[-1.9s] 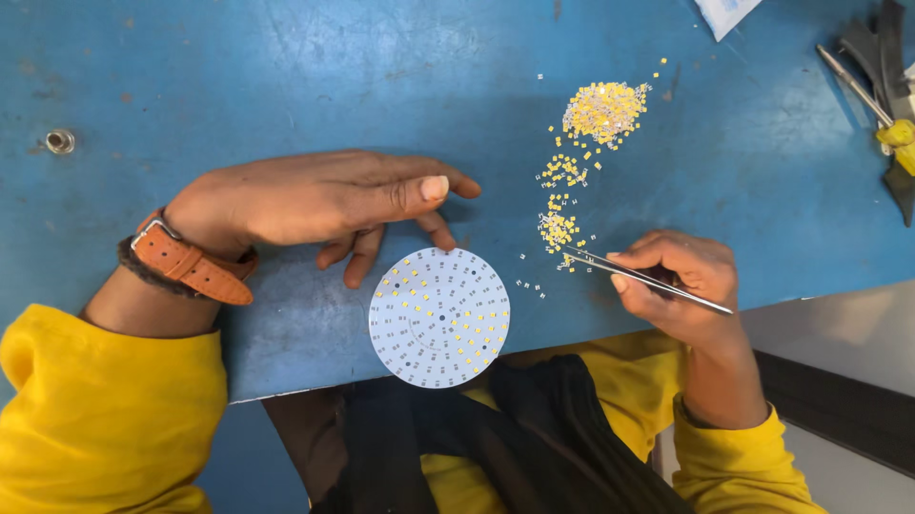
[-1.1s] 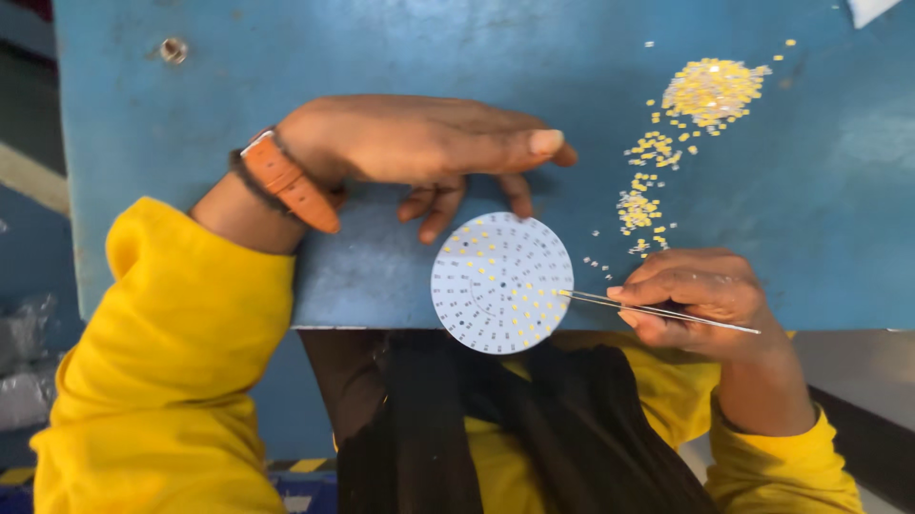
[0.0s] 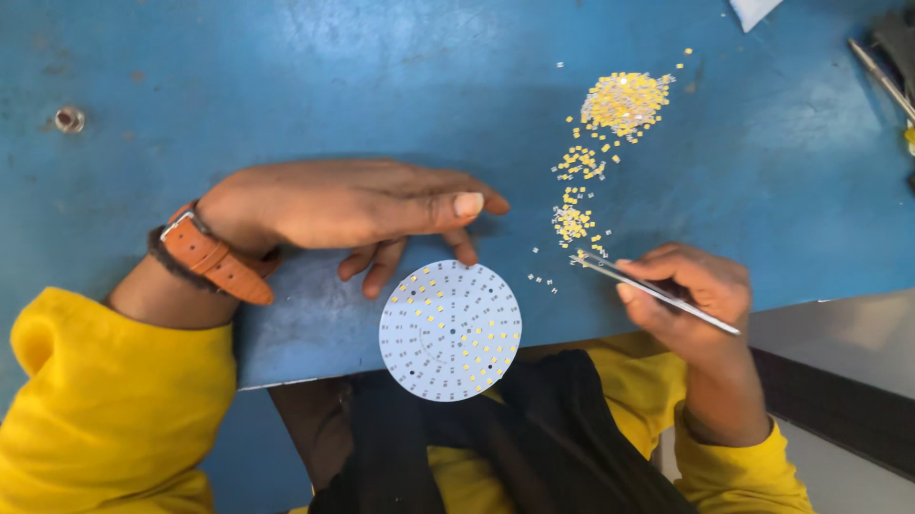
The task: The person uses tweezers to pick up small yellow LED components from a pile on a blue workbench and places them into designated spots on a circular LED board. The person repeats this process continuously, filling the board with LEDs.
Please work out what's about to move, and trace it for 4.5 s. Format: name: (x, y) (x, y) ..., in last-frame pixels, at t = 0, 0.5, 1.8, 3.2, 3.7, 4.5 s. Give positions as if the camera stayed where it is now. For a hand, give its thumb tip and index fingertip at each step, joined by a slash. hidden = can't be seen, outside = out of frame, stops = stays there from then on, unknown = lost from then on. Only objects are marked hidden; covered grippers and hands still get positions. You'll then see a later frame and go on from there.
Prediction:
metal tweezers: (661, 294) (652, 298) (640, 302) (636, 298) (626, 310) (621, 289)
right hand: (622, 283)/(629, 262) (613, 298)/(615, 274) (603, 286)/(613, 271) (612, 319)/(605, 293) (605, 331)/(596, 302) (587, 286)/(589, 263)

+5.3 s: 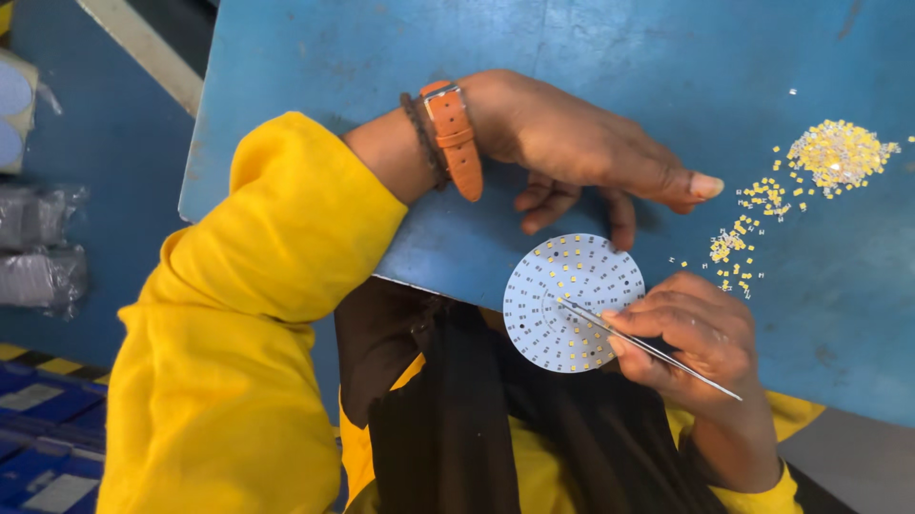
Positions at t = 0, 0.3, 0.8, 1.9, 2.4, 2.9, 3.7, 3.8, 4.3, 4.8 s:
metal tweezers: (650, 350) (644, 345) (649, 346) (726, 359) (638, 343) (671, 357) (732, 347) (732, 347) (742, 348) (708, 372)
left hand: (718, 194)/(677, 200) (725, 193)/(686, 200) (718, 196)/(675, 197) (693, 192)/(640, 217) (728, 192)/(693, 192) (712, 195)/(667, 205) (641, 199)/(642, 212) (643, 202)/(641, 210) (658, 196)/(651, 208) (677, 192)/(643, 209)
right hand: (606, 349)/(616, 318) (603, 342)/(612, 311) (608, 341)/(620, 314) (687, 325)/(699, 317) (592, 329)/(608, 308) (628, 334)/(648, 314) (703, 321)/(726, 308) (701, 322)/(724, 309) (714, 325)/(734, 308) (667, 372)/(673, 344)

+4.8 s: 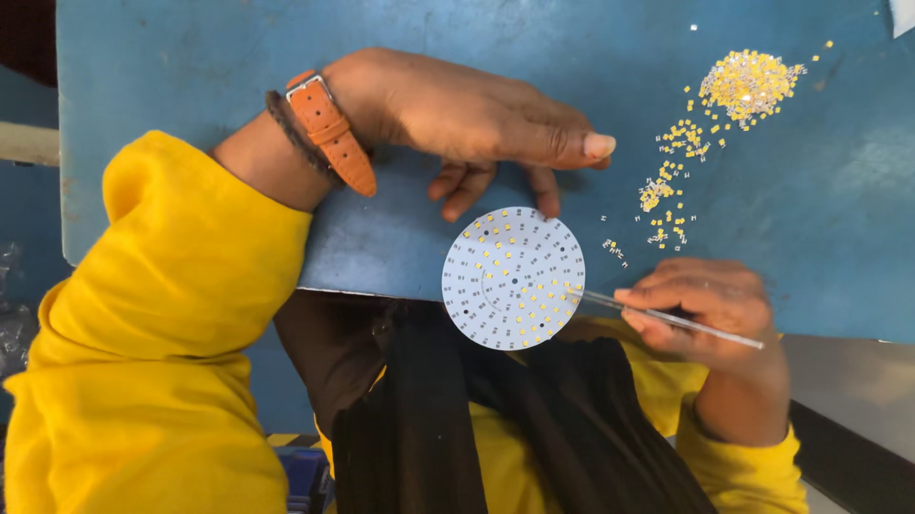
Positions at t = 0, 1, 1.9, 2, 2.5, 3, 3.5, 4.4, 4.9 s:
metal tweezers: (668, 318) (640, 298) (732, 285) (729, 292) (732, 287) (552, 316) (551, 312) (821, 127) (797, 139)
round white LED board: (513, 278) (513, 278) (513, 278) (513, 278) (513, 278) (513, 278) (513, 278) (513, 278) (510, 250)
left hand: (595, 148)/(578, 169) (643, 175)/(638, 182) (578, 204)/(587, 211) (571, 209)/(583, 209) (594, 201)/(589, 205) (639, 170)/(620, 174) (636, 169)/(618, 171) (472, 301)/(487, 286) (455, 245)/(490, 241)
right hand: (629, 326)/(631, 297) (610, 309)/(601, 283) (700, 259)/(707, 250) (695, 262)/(706, 256) (703, 263)/(710, 256) (521, 296)/(533, 282) (524, 301)/(538, 283) (832, 110)/(799, 109) (792, 122)/(785, 116)

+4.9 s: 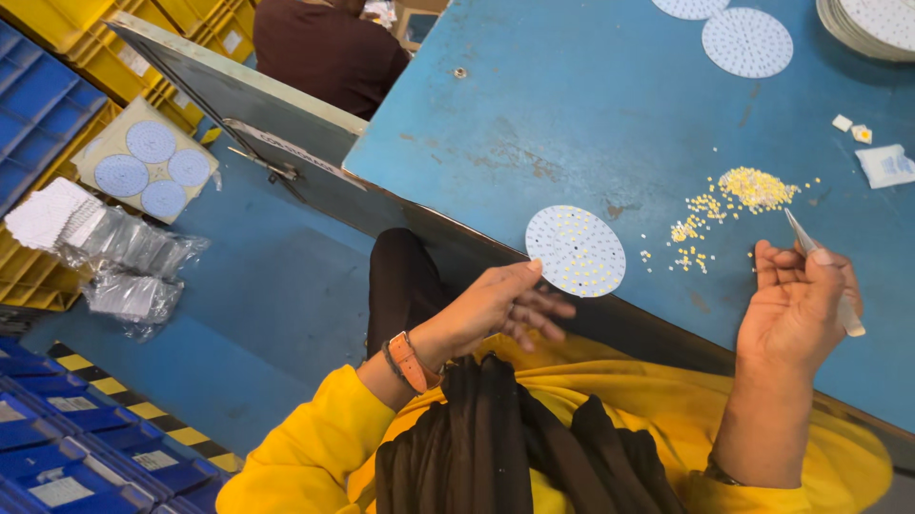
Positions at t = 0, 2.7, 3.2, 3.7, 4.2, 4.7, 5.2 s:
metal tweezers: (825, 274) (657, 239) (665, 248) (674, 258) (699, 219) (806, 162) (846, 151)
round white LED board: (575, 251) hidden hidden (592, 202) stops
pile of yellow LED chips: (755, 188) (755, 188) (755, 188) (755, 188) (755, 188) (755, 188) (773, 211)
right hand: (818, 258)/(813, 256) (621, 249)/(643, 203) unknown

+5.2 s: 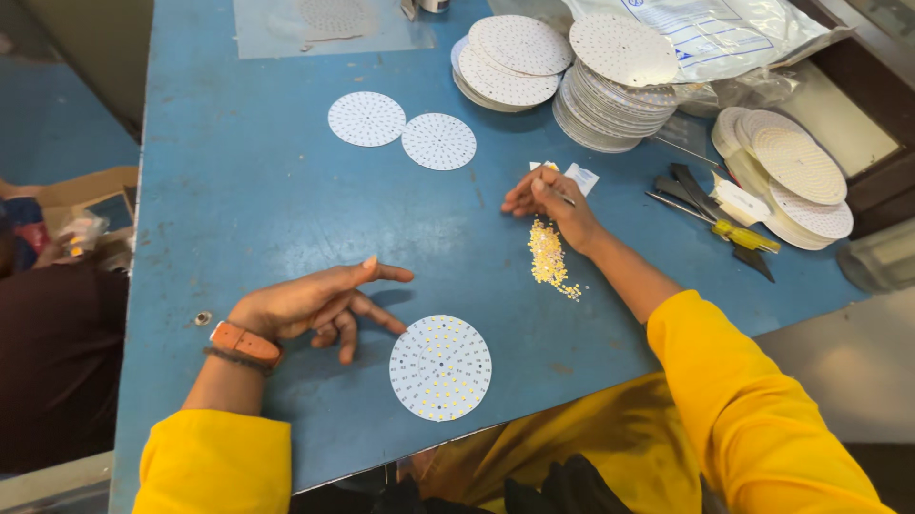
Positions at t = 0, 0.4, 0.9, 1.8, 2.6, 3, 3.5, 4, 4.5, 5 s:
metal tweezers: (555, 190) (625, 221) (676, 247) (576, 229) (640, 279) (606, 375) (592, 384) (583, 385) (528, 386) (530, 385)
pile of yellow LED chips: (548, 254) (548, 290) (548, 290) (536, 264) stops
left hand: (370, 255)/(406, 277) (390, 267)/(411, 281) (421, 271)/(421, 283) (398, 254)/(421, 273) (383, 252)/(431, 262) (420, 271)/(457, 281) (422, 274)/(459, 294) (431, 279)/(460, 304) (435, 272)/(463, 285) (437, 274)/(464, 287)
right hand: (521, 163)/(503, 180) (628, 202)/(592, 209) (661, 231)/(653, 221) (574, 219)/(554, 222) (671, 276)/(624, 259) (590, 380)/(578, 358) (565, 375)/(573, 363) (558, 380)/(568, 366) (504, 389)/(509, 375) (505, 392)/(508, 373)

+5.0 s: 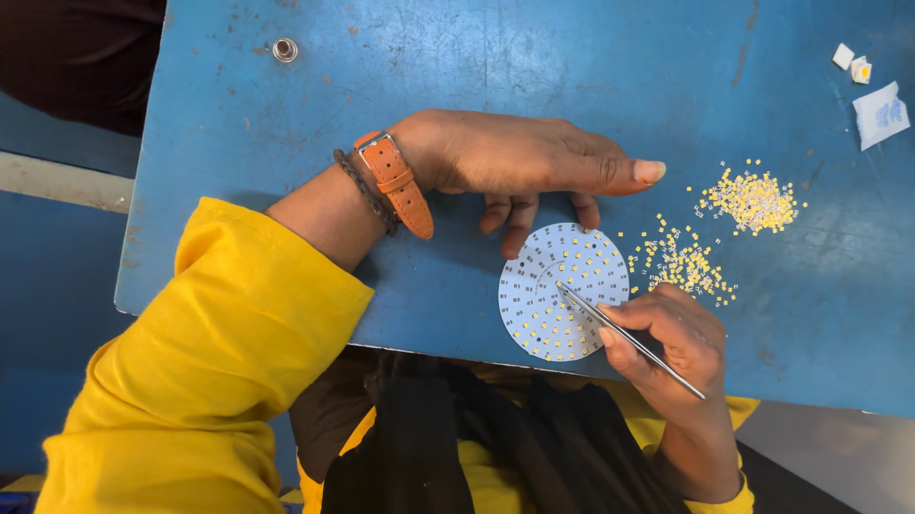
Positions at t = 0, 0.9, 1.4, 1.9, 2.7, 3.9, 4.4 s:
metal tweezers: (632, 341) (679, 325) (626, 328) (664, 327) (680, 313) (649, 321) (654, 309)
left hand: (663, 173)/(628, 187) (638, 178)/(610, 198) (656, 173)/(624, 190) (643, 177)/(611, 194) (629, 180)/(609, 191) (637, 177)/(610, 194) (626, 180)/(606, 196)
right hand: (596, 331)/(610, 312) (652, 301)/(668, 293) (587, 315)/(599, 299) (628, 304)/(642, 289) (653, 290)/(668, 277) (619, 296)/(637, 288) (630, 286)/(649, 275)

